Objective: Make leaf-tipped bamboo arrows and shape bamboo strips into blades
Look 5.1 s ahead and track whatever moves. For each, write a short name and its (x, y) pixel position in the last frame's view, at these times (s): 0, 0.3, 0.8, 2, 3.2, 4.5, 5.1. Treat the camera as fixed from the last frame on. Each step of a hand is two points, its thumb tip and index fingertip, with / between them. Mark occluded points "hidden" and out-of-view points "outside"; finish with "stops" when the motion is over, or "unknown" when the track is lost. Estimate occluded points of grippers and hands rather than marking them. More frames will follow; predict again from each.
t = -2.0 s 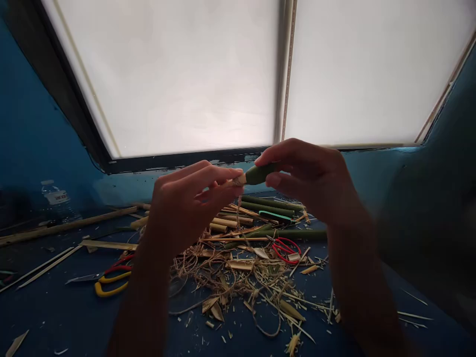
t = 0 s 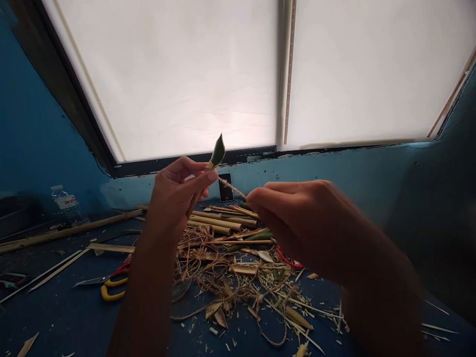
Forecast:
leaf-shaped green bamboo arrowhead: (218, 152) (224, 159) (235, 170) (236, 176) (237, 180) (250, 186) (238, 184)
thin bamboo arrow shaft: (195, 200) (211, 174) (137, 241) (128, 235) (126, 234) (213, 201) (130, 239)
length of jute twine: (234, 189) (245, 175) (240, 193) (233, 188) (233, 189) (231, 195) (235, 194)
left hand: (218, 174)/(205, 175) (217, 181)/(211, 175) (228, 182)/(226, 171) (227, 188)/(220, 188) (228, 189)/(222, 190) (236, 201)/(228, 191) (231, 193)/(226, 192)
right hand: (264, 212)/(276, 226) (276, 182)/(281, 196) (272, 214)/(283, 229) (247, 194)/(244, 201) (243, 193)/(242, 199) (235, 203)/(230, 202) (244, 198)/(244, 203)

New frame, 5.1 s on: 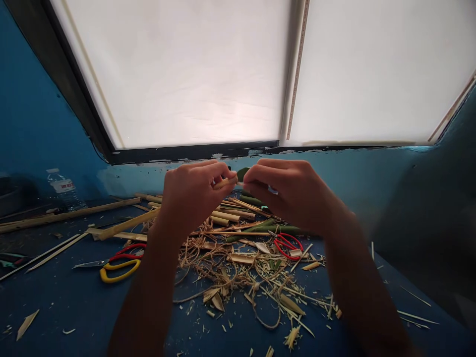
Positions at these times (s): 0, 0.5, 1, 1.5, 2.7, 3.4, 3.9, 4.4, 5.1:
leaf-shaped green bamboo arrowhead: (242, 175) (276, 207) (259, 192) (255, 167) (259, 182) (250, 165) (256, 188) (265, 179) (259, 176)
thin bamboo arrow shaft: (134, 222) (226, 211) (222, 201) (219, 187) (232, 192) (125, 235) (134, 208) (129, 207) (119, 204)
length of jute twine: (239, 183) (253, 207) (255, 179) (236, 179) (239, 191) (237, 174) (242, 191) (243, 188) (239, 179)
left hand: (235, 182)/(230, 182) (255, 219)/(246, 207) (245, 202)/(247, 194) (241, 185)/(227, 181) (241, 203)/(231, 190) (238, 181)/(233, 178) (241, 199)/(236, 197) unknown
right hand: (250, 187)/(249, 193) (251, 192)/(255, 193) (261, 164)/(263, 171) (249, 186)/(249, 188) (251, 194)/(247, 194) (251, 181)/(250, 191) (246, 191)/(248, 191) (250, 193)/(255, 171) (251, 184)/(242, 180)

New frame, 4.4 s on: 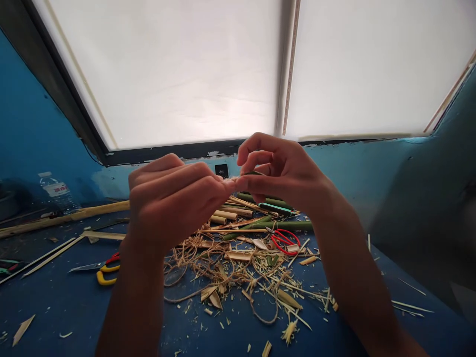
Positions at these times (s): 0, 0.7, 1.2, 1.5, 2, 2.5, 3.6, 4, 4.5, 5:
leaf-shaped green bamboo arrowhead: (253, 175) (248, 172) (241, 168) (243, 170) (245, 165) (246, 162) (319, 131) (342, 121) hidden hidden
thin bamboo arrow shaft: (110, 208) (96, 206) (125, 214) (131, 202) (117, 193) (107, 187) (218, 171) (202, 172) (207, 175) (195, 172)
length of jute twine: (231, 184) (227, 175) (223, 171) (224, 172) (230, 170) (224, 171) (244, 189) (259, 139) (303, 132) (362, 125)
right hand: (237, 190)/(244, 167) (240, 180)/(230, 177) (241, 175)/(230, 176) (237, 177)/(228, 176) (239, 173)/(238, 177) (235, 173)/(236, 162) (235, 175)/(231, 175) (324, 107)/(312, 116) (389, 109)/(384, 105) (362, 125)/(357, 126)

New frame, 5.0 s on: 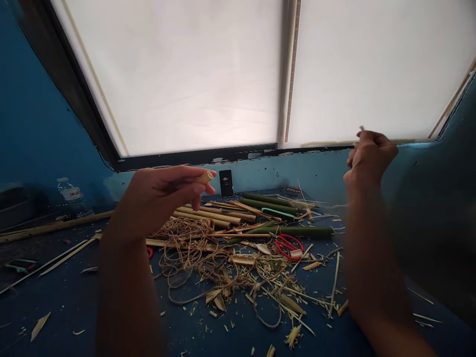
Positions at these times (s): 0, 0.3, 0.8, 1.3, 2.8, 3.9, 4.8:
leaf-shaped green bamboo arrowhead: hidden hidden hidden hidden hidden (310, 186) (299, 197)
thin bamboo arrow shaft: (204, 178) (217, 180) (222, 185) (230, 192) hidden (239, 195) (239, 192)
length of jute twine: (360, 134) (310, 155) (269, 191) (267, 191) (248, 184) (289, 224) (277, 234)
left hand: (204, 190)/(211, 177) (210, 187)/(223, 182) (229, 199)/(240, 189) (233, 201)/(237, 201) (236, 188)/(219, 210) (246, 204)/(246, 212) (243, 203)/(232, 212)
right hand: (360, 134)/(355, 135) (316, 130)/(312, 139) (286, 190)/(297, 206) (282, 182)/(294, 199) (248, 205)/(264, 203) (265, 182)/(259, 183) (256, 195)/(250, 196)

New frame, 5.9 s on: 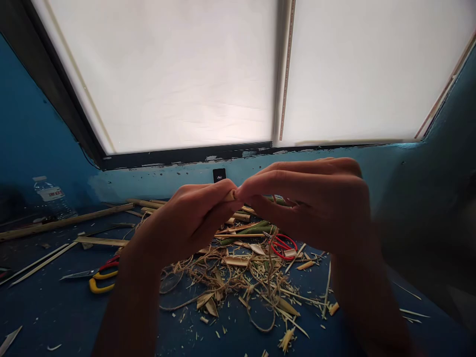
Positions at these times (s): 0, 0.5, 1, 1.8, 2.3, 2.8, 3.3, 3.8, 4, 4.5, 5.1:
leaf-shaped green bamboo arrowhead: (284, 201) (300, 192) (295, 194) (307, 161) (274, 176) (303, 172) (271, 177) (263, 179) (259, 180) (247, 170) (247, 166)
thin bamboo arrow shaft: (231, 195) (229, 194) (232, 195) (234, 189) (235, 195) (228, 188) (229, 191) (226, 191) (228, 194) (226, 187) (225, 183)
length of jute twine: (271, 241) (266, 232) (264, 231) (269, 221) (268, 230) (261, 224) (259, 228) (261, 232) (260, 233) (260, 226) (263, 225)
left hand: (232, 207)/(227, 216) (236, 207)/(231, 215) (235, 209)/(226, 219) (235, 198)/(255, 186) (239, 204)/(258, 204) (232, 199)/(243, 194) (233, 205)/(239, 204) (232, 202)/(233, 209) (233, 204)/(224, 215) (235, 195)/(242, 198) (236, 194)/(243, 199)
right hand: (248, 200)/(244, 205) (249, 199)/(239, 180) (247, 199)/(244, 198) (332, 113)/(281, 162) (293, 168)/(263, 175) (268, 186)/(262, 163) (245, 193)/(247, 193) (241, 192)/(239, 191) (238, 203)/(234, 193) (253, 175)/(255, 168) (257, 164)/(262, 169)

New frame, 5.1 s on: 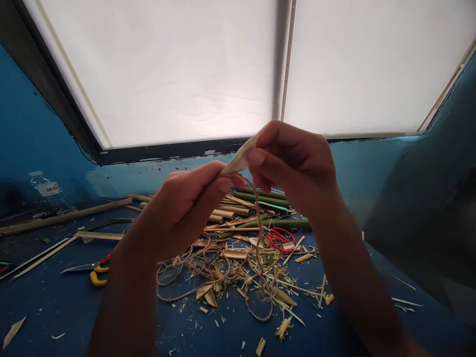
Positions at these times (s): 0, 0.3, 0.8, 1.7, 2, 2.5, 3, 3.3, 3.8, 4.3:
leaf-shaped green bamboo arrowhead: (242, 157) (229, 136) (220, 121) (230, 122) (233, 126) (231, 131) (219, 115) (223, 121) (228, 124) (236, 118)
thin bamboo arrow shaft: (219, 176) (213, 164) (209, 153) (210, 150) (212, 152) (211, 156) (208, 147) (213, 152) (216, 151) (216, 148)
length of jute twine: (259, 218) (256, 212) (229, 152) (221, 156) (228, 150) (226, 156) (223, 152) (228, 150) (233, 148) (229, 150)
left hand: (231, 187)/(239, 192) (216, 170)/(231, 174) (213, 159)/(222, 158) (209, 151)/(220, 163) (216, 160)/(216, 162) (222, 163)/(216, 165) (213, 151)/(223, 157) (213, 155)/(215, 161) (216, 154)/(222, 163) (222, 154)/(225, 163)
right hand: (251, 153)/(258, 160) (242, 176)/(250, 185) (235, 163)/(231, 177) (229, 171)/(223, 181) (241, 157)/(235, 172) (230, 163)/(227, 176) (231, 163)/(226, 177) (238, 156)/(235, 173) (242, 153)/(238, 171) (234, 161)/(231, 176)

